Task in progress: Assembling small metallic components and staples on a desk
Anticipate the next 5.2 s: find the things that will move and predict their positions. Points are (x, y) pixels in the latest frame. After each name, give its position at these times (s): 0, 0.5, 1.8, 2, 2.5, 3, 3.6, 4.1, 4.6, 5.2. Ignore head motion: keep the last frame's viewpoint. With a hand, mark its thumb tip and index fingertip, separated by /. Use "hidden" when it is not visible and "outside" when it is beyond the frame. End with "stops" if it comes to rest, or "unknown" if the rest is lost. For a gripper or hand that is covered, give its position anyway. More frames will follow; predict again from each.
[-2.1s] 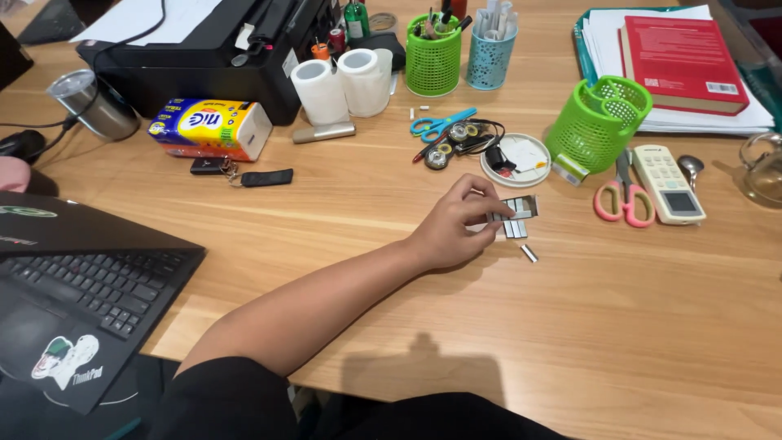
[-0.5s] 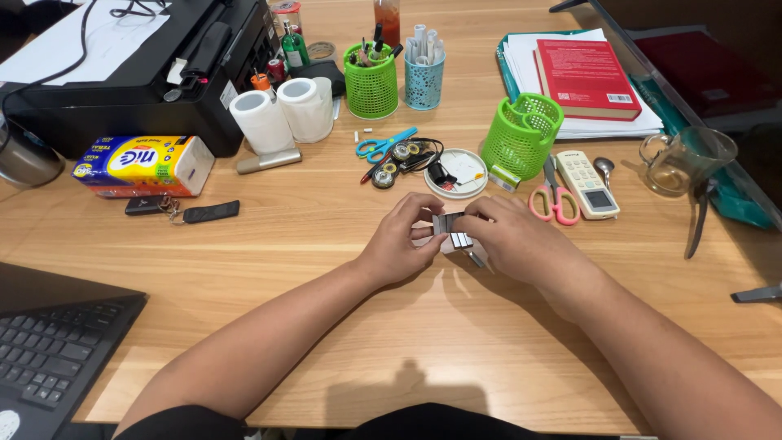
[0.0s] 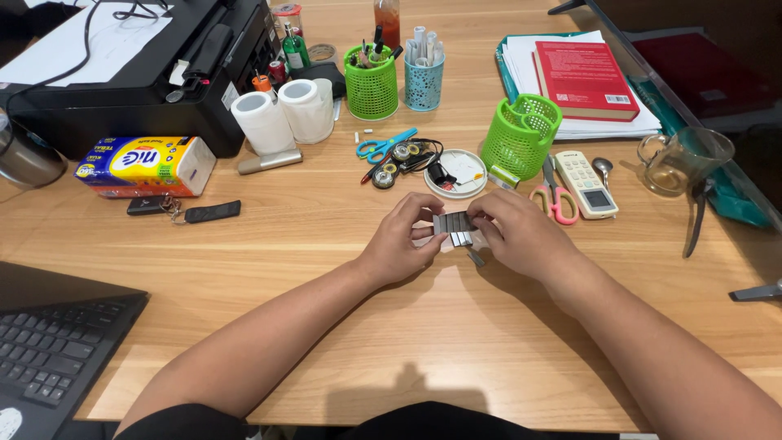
small open box of staples: (455, 222) (454, 221) (454, 221) (453, 221) (443, 214) (437, 221) stops
left hand: (443, 234)/(441, 204) (443, 232)/(441, 206) (445, 235)/(445, 207) (445, 236)/(446, 208) (430, 226)/(431, 198) (431, 233)/(428, 211) (432, 238)/(434, 215) (426, 235)/(429, 212) (427, 234)/(428, 211) outside
right hand: (477, 222)/(470, 214) (476, 221)/(470, 211) (477, 218)/(473, 204) (478, 218)/(474, 205) (488, 228)/(481, 214) (479, 267)/(473, 250) (473, 244)/(467, 232) (478, 235)/(471, 223) (478, 246)/(469, 229) (479, 247)/(466, 233)

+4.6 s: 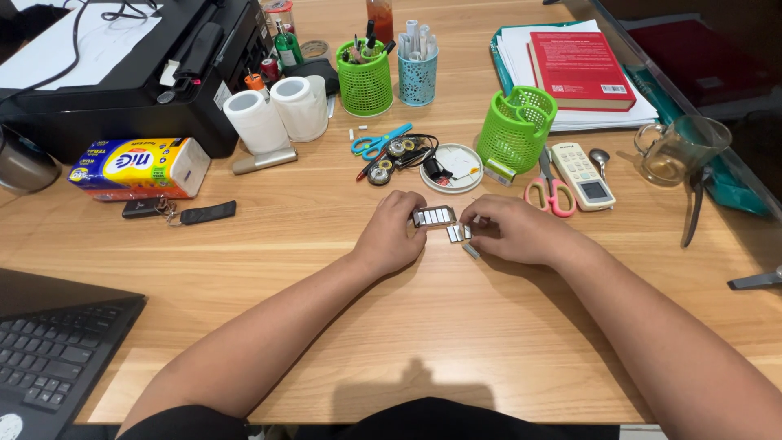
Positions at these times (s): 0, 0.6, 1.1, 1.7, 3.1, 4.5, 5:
small open box of staples: (434, 216) (435, 216) (435, 216) (435, 216) (445, 212) (454, 203) (452, 204)
left hand: (423, 230)/(424, 206) outside outside (417, 233)/(413, 196) (432, 226)/(430, 208) (430, 221)/(446, 206) (428, 222)/(443, 197)
right hand: (474, 241)/(466, 224) (476, 242)/(462, 228) (478, 243)/(466, 228) (486, 235)/(466, 223) (467, 220)/(456, 212) (623, 359)/(628, 324) (692, 347)/(709, 338)

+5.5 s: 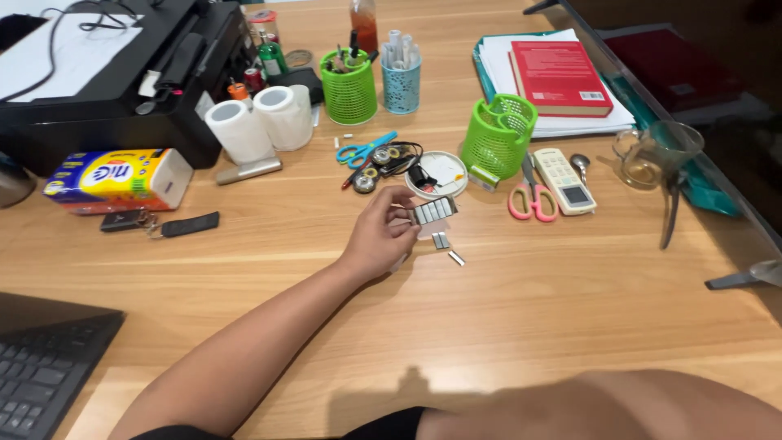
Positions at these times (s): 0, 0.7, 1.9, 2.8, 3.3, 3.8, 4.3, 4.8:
small open box of staples: (434, 210) (431, 209) (428, 211) (425, 211) (430, 223) stops
left hand: (416, 227)/(413, 197) (415, 226)/(417, 201) (417, 224)/(419, 199) (413, 224)/(405, 193) (422, 233)/(417, 201) (423, 239)/(422, 208) (418, 236)/(426, 220) (419, 237)/(424, 219)
right hand: outside (445, 244)/(446, 243) (465, 231)/(456, 187) (453, 243)/(450, 216) (437, 228)/(438, 214) (430, 231)/(423, 215) outside (404, 429)/(394, 432)

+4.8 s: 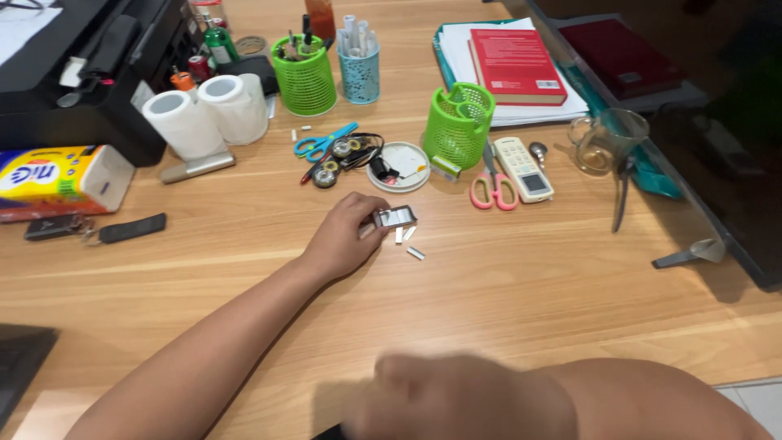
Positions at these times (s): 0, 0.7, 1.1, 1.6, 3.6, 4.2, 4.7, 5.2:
left hand: (385, 229)/(389, 210) (389, 229)/(397, 211) (386, 228)/(386, 195) (386, 234)/(389, 204) (396, 233)/(396, 225) (388, 229)/(407, 218) (386, 220)/(394, 209) (391, 224)/(397, 217)
right hand: (367, 429)/(357, 433) (424, 221)/(403, 213) (428, 225)/(413, 216) (419, 234)/(418, 229) unknown

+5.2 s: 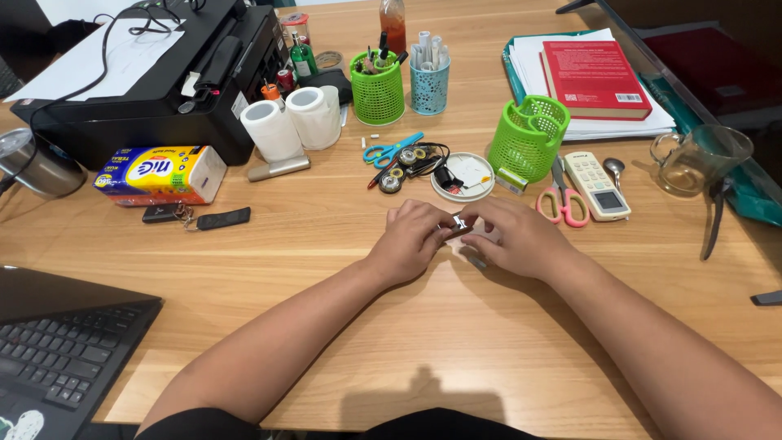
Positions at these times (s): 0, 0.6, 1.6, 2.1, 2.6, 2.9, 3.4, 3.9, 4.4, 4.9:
left hand: (449, 233)/(454, 227) (451, 235)/(455, 228) (449, 230)/(453, 215) (447, 227)/(446, 213) (447, 226)/(444, 212) (448, 228)/(447, 215) (451, 227)/(460, 215) (451, 234)/(457, 210) (450, 234)/(451, 219) (445, 228)/(449, 210)
right hand: (466, 239)/(460, 219) (461, 234)/(459, 228) (455, 232)/(447, 216) (457, 230)/(450, 215) (460, 227)/(458, 220) (458, 226)/(454, 220) (460, 228)/(457, 218) (458, 227)/(457, 215) (461, 224)/(455, 215) (467, 222)/(460, 211)

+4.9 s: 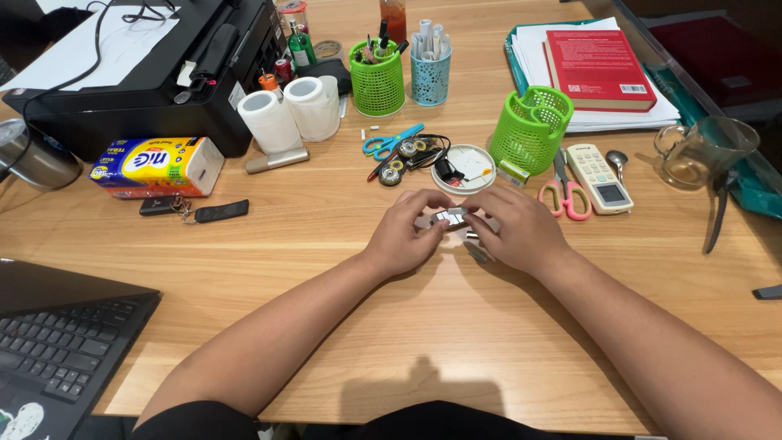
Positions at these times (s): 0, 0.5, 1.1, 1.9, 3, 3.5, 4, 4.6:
left hand: (446, 221)/(450, 203) (444, 239)/(446, 207) (445, 239)/(447, 208) (447, 238)/(451, 215) (442, 238)/(448, 208) stops
right hand: (469, 215)/(461, 204) (469, 224)/(468, 215) (468, 230)/(467, 217) (479, 236)/(463, 215) (487, 238)/(474, 230) (485, 253)/(469, 245) (494, 256)/(478, 249) (483, 265)/(471, 250)

